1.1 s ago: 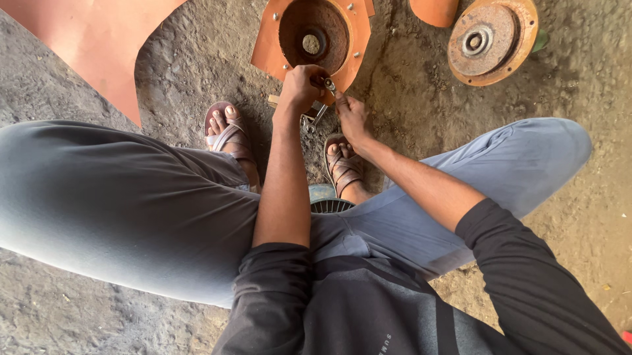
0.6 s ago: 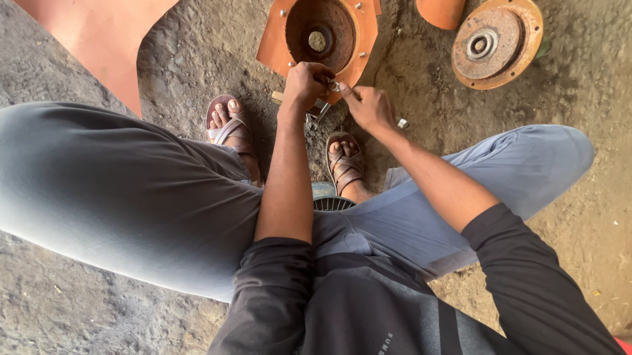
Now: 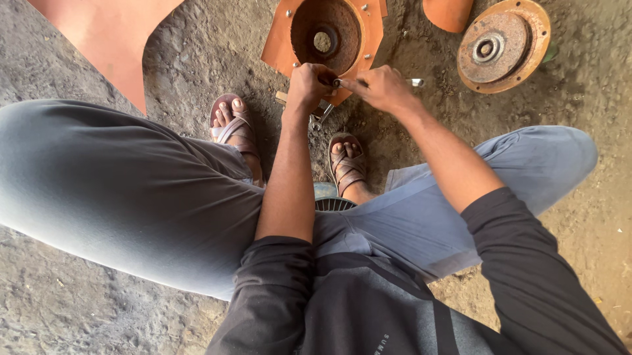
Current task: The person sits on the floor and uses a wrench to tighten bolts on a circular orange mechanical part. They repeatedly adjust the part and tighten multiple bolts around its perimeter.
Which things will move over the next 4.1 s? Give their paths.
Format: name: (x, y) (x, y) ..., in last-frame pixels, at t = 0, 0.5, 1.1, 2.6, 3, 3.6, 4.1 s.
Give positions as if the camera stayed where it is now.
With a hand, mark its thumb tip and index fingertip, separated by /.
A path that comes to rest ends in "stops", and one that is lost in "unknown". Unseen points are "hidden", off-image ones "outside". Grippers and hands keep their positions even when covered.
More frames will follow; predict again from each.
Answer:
silver ring wrench: (377, 83) (373, 80) (375, 84) (304, 45) (363, 40) (374, 118) (346, 116)
left hand: (340, 87)/(342, 72) (339, 85)/(342, 72) (256, 49)/(279, 65) (267, 57)/(284, 74) (254, 41)/(278, 63) (248, 45)/(278, 61) (249, 39)/(279, 58)
right hand: (335, 83)/(361, 93) (369, 83)/(405, 90) (387, 99)/(397, 81) (235, 15)/(261, 9) outside (398, 150)/(411, 147) (346, 173)/(351, 162)

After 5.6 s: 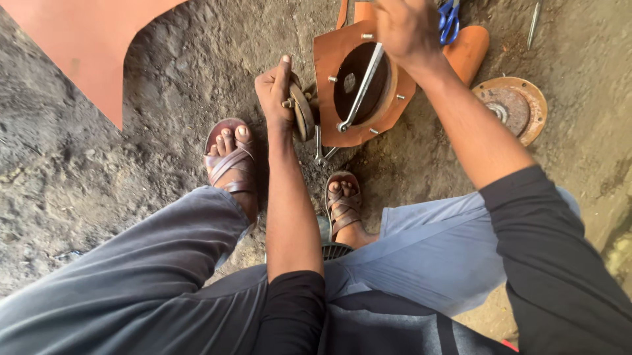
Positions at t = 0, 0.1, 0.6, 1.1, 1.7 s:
silver ring wrench: (365, 82) (372, 91) (386, 110) (369, 153) (370, 149)
left hand: (286, 39)/(293, 77) (281, 43)/(292, 78) (277, 51)/(301, 79) (288, 47)/(313, 74) (261, 64)/(286, 81)
right hand: (395, 8)/(388, 13) (403, 23)/(400, 29) (415, 110)/(415, 98) (367, 178)/(379, 189) (365, 189)/(374, 185)

